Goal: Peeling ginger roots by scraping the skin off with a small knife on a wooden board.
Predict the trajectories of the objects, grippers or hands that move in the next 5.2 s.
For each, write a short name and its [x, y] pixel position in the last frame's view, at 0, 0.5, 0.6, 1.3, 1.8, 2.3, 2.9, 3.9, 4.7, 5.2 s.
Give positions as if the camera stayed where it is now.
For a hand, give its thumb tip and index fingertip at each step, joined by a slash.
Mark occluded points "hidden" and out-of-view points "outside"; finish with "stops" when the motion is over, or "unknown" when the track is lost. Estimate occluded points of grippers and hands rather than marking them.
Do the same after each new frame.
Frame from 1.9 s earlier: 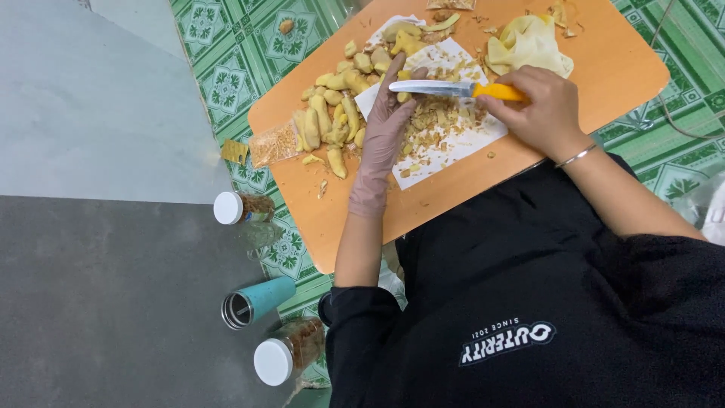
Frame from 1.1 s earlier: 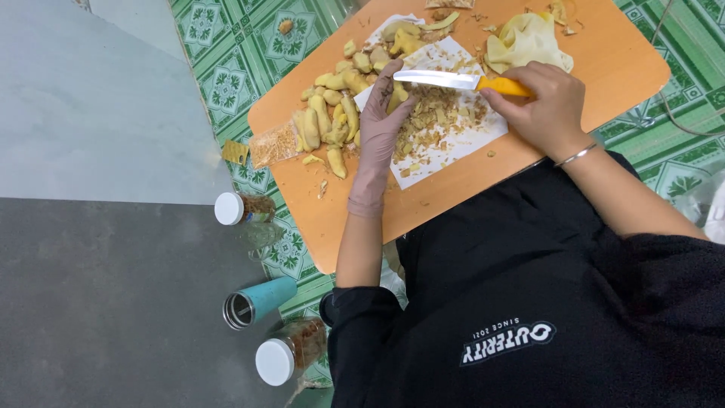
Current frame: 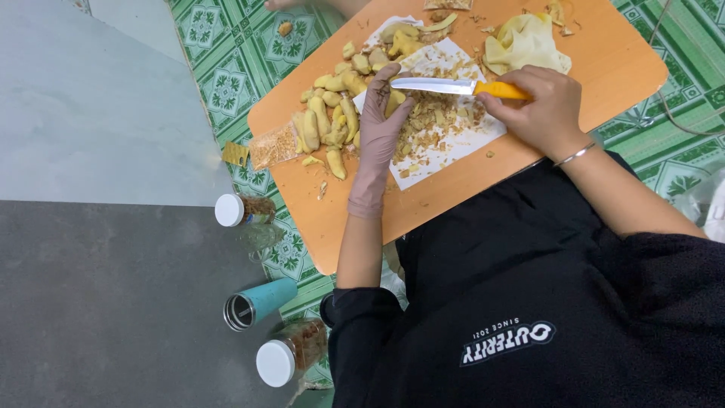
small knife with yellow handle: [463, 87] [462, 87] [462, 86] [465, 78] [473, 64] [466, 68] [459, 83] [450, 88] [446, 96] [448, 94]
forked yellow ginger piece: [394, 99] [394, 99] [394, 98] [397, 88] [395, 87] [373, 94] [368, 99] [382, 88] stops
left hand: [413, 107]/[396, 69] [411, 107]/[398, 73] [411, 106]/[397, 72] [412, 103]/[398, 61] [410, 102]/[389, 55] [368, 89]/[364, 57] [354, 91]/[365, 72] [373, 94]/[377, 58] [371, 92]/[376, 58] [377, 95]/[378, 56]
right hand: [484, 91]/[501, 82] [482, 90]/[500, 81] [483, 89]/[501, 81] [485, 84]/[505, 76] [493, 76]/[508, 72] [492, 84]/[497, 72] [481, 95]/[485, 79] [484, 103]/[472, 81] [479, 110]/[462, 91] [482, 107]/[464, 89]

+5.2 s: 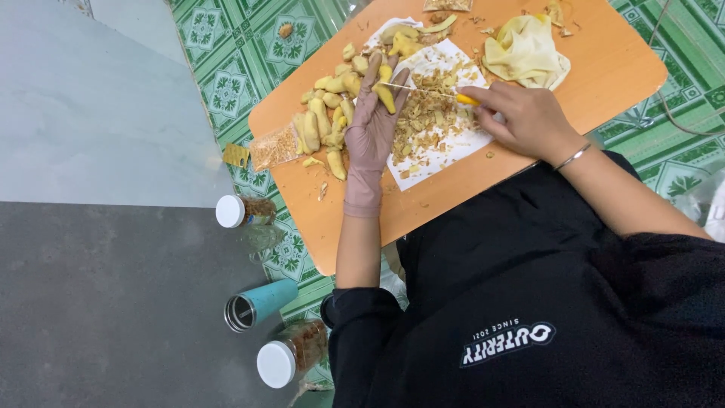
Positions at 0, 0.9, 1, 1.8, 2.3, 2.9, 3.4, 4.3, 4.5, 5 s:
small knife with yellow handle: [447, 95] [450, 95] [449, 98] [452, 90] [450, 95] [446, 103] [448, 97] [450, 96] [462, 75] [456, 90]
left hand: [377, 97]/[378, 58] [387, 100]/[381, 57] [387, 100]/[380, 57] [387, 100]/[378, 58] [388, 101]/[379, 60] [391, 103]/[383, 58] [389, 101]/[383, 60] [377, 100]/[366, 56] stops
right hand: [482, 108]/[463, 90] [486, 108]/[467, 90] [486, 107]/[467, 91] [487, 105]/[468, 86] [483, 108]/[466, 87] [482, 108]/[461, 88] [481, 107]/[464, 88] [484, 107]/[469, 90] [492, 93]/[483, 72] [489, 103]/[476, 87]

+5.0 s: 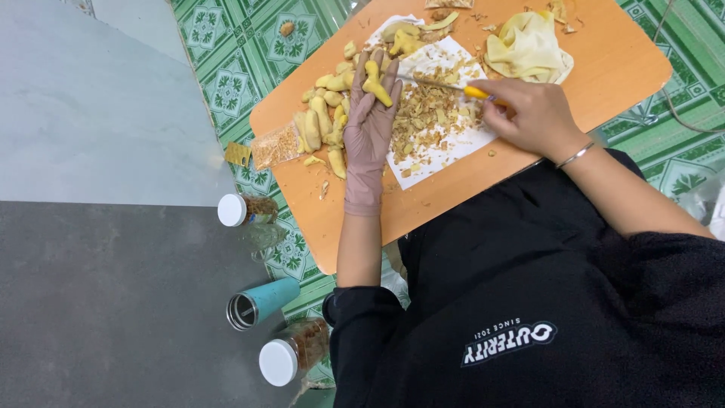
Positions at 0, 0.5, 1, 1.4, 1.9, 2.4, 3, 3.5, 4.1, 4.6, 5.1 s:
small knife with yellow handle: [457, 87] [457, 89] [469, 70] [461, 87] [461, 92] [463, 94] [461, 108] [464, 97] [461, 107] [468, 91] [463, 96]
forked yellow ginger piece: [375, 84] [377, 86] [380, 81] [408, 87] [418, 88] [426, 92] [426, 95] [426, 97] [422, 92] stops
left hand: [374, 98]/[365, 54] [376, 100]/[367, 55] [380, 94]/[371, 55] [415, 124]/[404, 60] [423, 120]/[417, 66] [428, 125]/[423, 74] [434, 123]/[425, 71] [431, 123]/[423, 72] [432, 120]/[418, 67] stops
right hand: [490, 100]/[477, 84] [491, 101]/[476, 85] [499, 87]/[492, 65] [488, 98]/[484, 84] [489, 100]/[486, 90] [490, 100]/[494, 95] [487, 106]/[494, 100] [487, 102]/[492, 98] [486, 109]/[493, 106] [492, 98]/[490, 99] [487, 103]/[489, 99]

